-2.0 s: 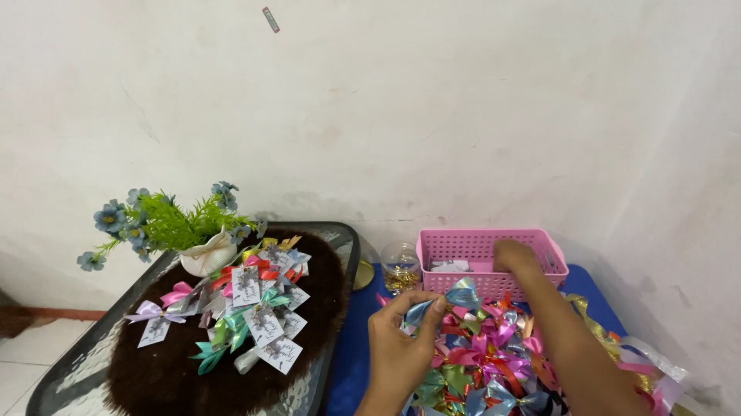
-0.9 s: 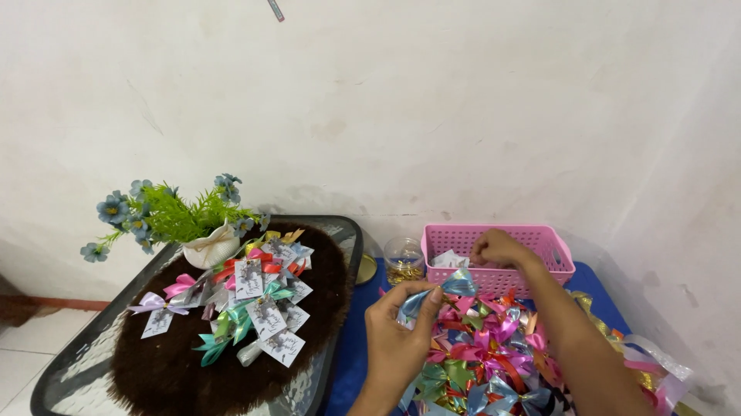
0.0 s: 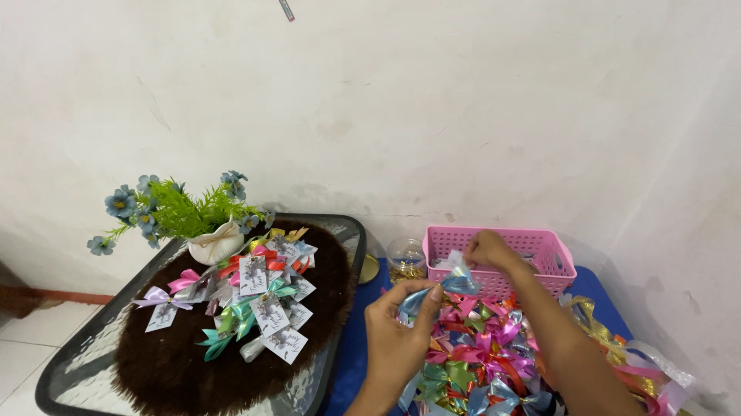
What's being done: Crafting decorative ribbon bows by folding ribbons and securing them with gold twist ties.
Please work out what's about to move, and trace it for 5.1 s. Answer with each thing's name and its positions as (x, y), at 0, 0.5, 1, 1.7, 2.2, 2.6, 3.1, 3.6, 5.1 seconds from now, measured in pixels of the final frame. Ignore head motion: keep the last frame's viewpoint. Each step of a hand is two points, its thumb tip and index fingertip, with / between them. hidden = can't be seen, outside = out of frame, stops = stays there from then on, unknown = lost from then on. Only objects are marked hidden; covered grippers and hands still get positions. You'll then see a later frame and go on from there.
light blue ribbon bow: (441, 290) (433, 283) (425, 279) (441, 286) (468, 293) (475, 295) (475, 293) (475, 291) (518, 355)
printed paper tag: (455, 258) (506, 231) (485, 312) (479, 315) (500, 304) (506, 304) (502, 305) (485, 319) (506, 373)
left hand: (440, 289)/(442, 289) (432, 282)/(435, 287) (423, 280)/(427, 285) (437, 290)/(442, 291) (462, 309)/(468, 297) (466, 310)/(474, 288) (470, 310)/(477, 288) (463, 302)/(472, 290) (494, 351)/(507, 353)
right hand: (466, 261)/(463, 260) (518, 236)/(520, 217) (501, 320)/(509, 306) (488, 322)/(497, 306) (493, 309)/(514, 288) (491, 305)/(513, 269) (490, 300)/(508, 272) (502, 307)/(484, 292) (507, 336)/(510, 333)

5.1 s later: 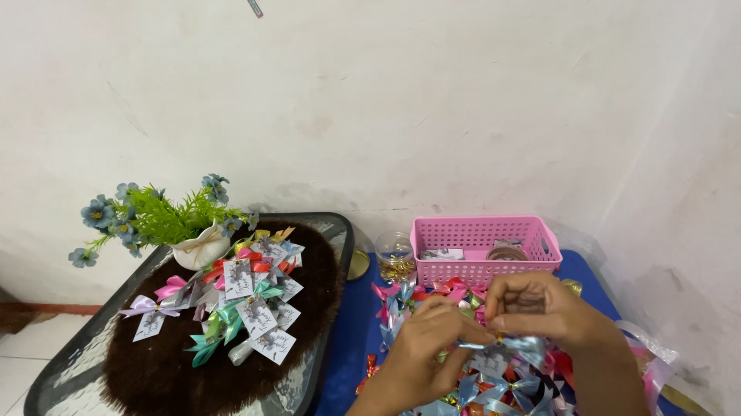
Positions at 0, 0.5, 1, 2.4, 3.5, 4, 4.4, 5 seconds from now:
light blue ribbon bow: (500, 343) (461, 295) (448, 288) (439, 280) (255, 241) (252, 236) stops
printed paper tag: (489, 362) (472, 331) (459, 317) (452, 301) (243, 251) (239, 246) stops
gold glitter ribbon: (571, 289) (571, 289) (571, 289) (571, 289) (571, 289) (571, 289) (560, 297) (485, 321)
left hand: (475, 341)/(487, 342) (452, 302)/(449, 299) (436, 297)/(433, 290) (429, 285)/(429, 286) (425, 304)/(430, 300) (426, 295)/(428, 291) (425, 302)/(428, 296) (453, 302)/(461, 290)
right hand: (490, 325)/(492, 322) (468, 289)/(460, 292) (483, 291)/(454, 279) (454, 302)/(451, 252) (274, 233)/(275, 222) (583, 263)/(595, 260) (582, 307)/(576, 311) (512, 352)/(516, 353)

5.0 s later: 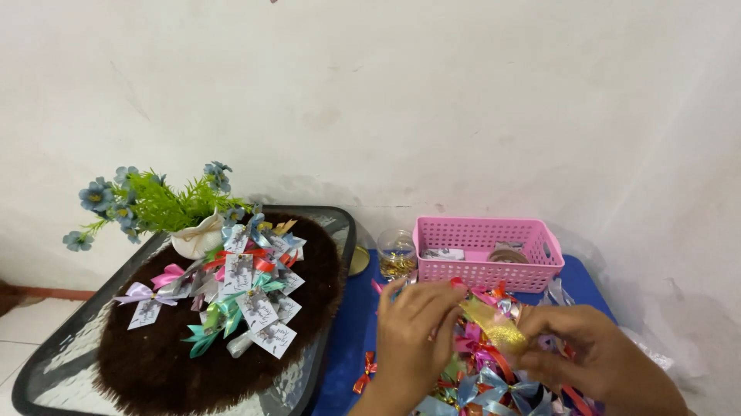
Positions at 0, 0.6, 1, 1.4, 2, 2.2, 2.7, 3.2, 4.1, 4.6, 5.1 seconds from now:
gold glitter ribbon: (496, 327) (461, 331) (499, 344) (490, 359) (446, 316) (469, 308) (510, 269) (486, 318) (488, 295) (483, 291) (491, 290)
left hand: (457, 305)/(467, 293) (440, 303)/(447, 299) (479, 324)/(491, 311) (492, 334)/(496, 322) (400, 274)/(411, 263) (434, 285)/(441, 274) (472, 308)/(475, 282) (477, 307)/(459, 300) (485, 316)/(482, 316) (478, 308)/(479, 307) (480, 314)/(468, 322)
right hand: (515, 358)/(518, 359) (470, 389)/(467, 359) (608, 277)/(496, 276) (487, 345)/(476, 276) (476, 376)/(466, 352) (507, 346)/(497, 340) (555, 274)/(583, 234) (469, 333)/(479, 256) (492, 311)/(506, 240) (487, 322)/(502, 243) (491, 320)/(515, 242)

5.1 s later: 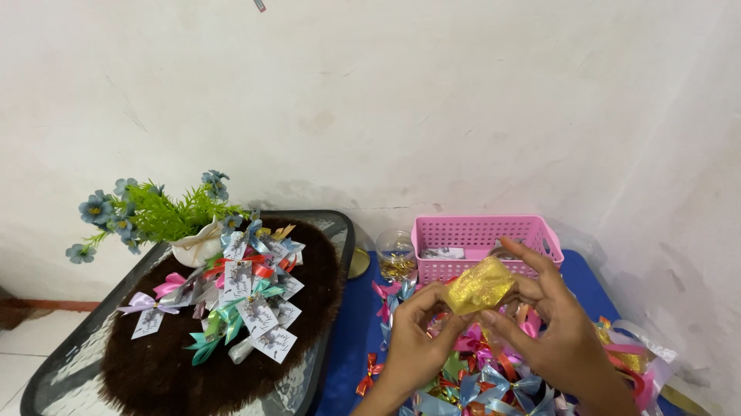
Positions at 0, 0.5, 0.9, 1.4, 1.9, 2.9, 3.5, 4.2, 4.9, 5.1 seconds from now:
gold glitter ribbon: (479, 288) (496, 311) (479, 288) (475, 284) (484, 299) (463, 288) (458, 277) (466, 277) (471, 288) (467, 286)
left hand: (472, 312)/(461, 320) (494, 339)/(488, 334) (474, 309)/(461, 324) (474, 310)/(467, 311) (477, 317)/(487, 295) (471, 304)/(459, 302) (461, 297)/(447, 272) (455, 292)/(444, 285) (474, 309)/(466, 296) (469, 301)/(461, 298)
right hand: (483, 317)/(504, 239) (534, 296)/(499, 277) (516, 304)/(527, 254) (482, 316)/(495, 255) (482, 325)/(489, 254) (486, 293)/(492, 250) (475, 299)/(483, 245) (477, 300)/(487, 237) (479, 302)/(494, 235) (479, 302)/(483, 239)

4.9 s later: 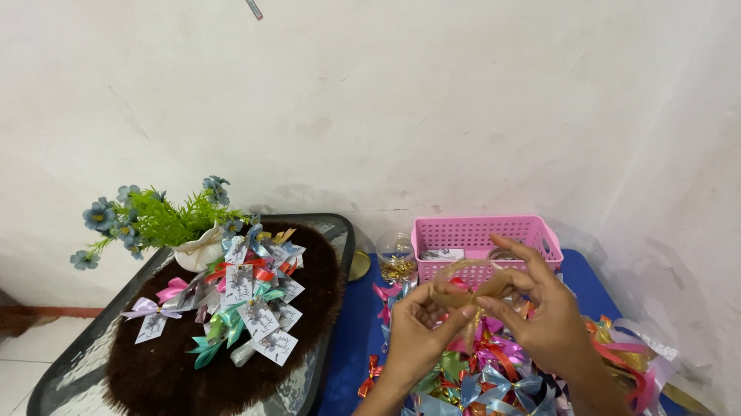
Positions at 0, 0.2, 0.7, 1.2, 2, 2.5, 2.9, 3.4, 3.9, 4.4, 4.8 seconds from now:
left hand: (473, 310)/(465, 297) (468, 302)/(460, 299) (469, 305)/(451, 288) (467, 305)/(453, 275) (468, 307)/(449, 282) (468, 306)/(459, 306) (461, 299)/(445, 314) (444, 293)/(444, 300) (473, 314)/(451, 288) (465, 307)/(458, 299) (461, 302)/(456, 282)
right hand: (478, 303)/(492, 235) (478, 303)/(481, 240) (482, 299)/(466, 288) (470, 309)/(477, 270) (474, 305)/(471, 276) (475, 299)/(471, 269) (470, 300)/(471, 272) (464, 308)/(461, 273) (469, 306)/(466, 268) (470, 300)/(479, 258) (469, 300)/(472, 269)

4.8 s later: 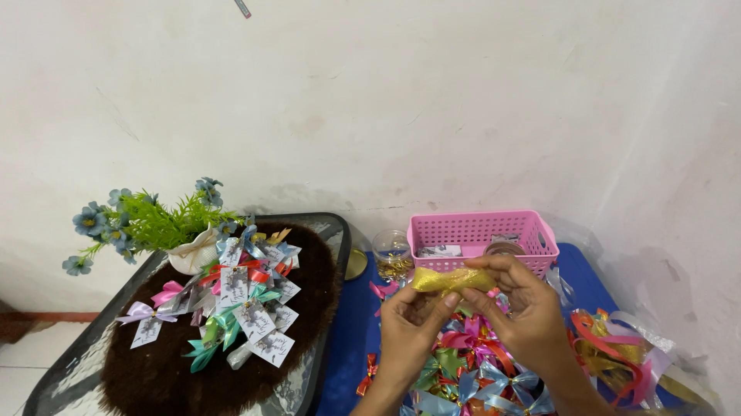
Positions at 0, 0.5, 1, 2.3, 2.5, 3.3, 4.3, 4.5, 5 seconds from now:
gold glitter ribbon: (454, 281) (457, 281) (456, 288) (460, 292) (463, 290) (443, 280) stops
left hand: (457, 299)/(452, 279) (463, 301)/(461, 288) (462, 302)/(458, 280) (453, 292)/(458, 290) (456, 293)/(460, 292) (442, 289)/(443, 280) (437, 285)/(437, 283) (433, 283)/(432, 283) (439, 287)/(442, 281)
right hand: (465, 297)/(468, 265) (480, 287)/(479, 274) (468, 297)/(464, 274) (462, 290)/(468, 254) (466, 289)/(472, 258) (465, 292)/(472, 245) (433, 309)/(452, 239) (435, 306)/(450, 238) (446, 323)/(464, 230)

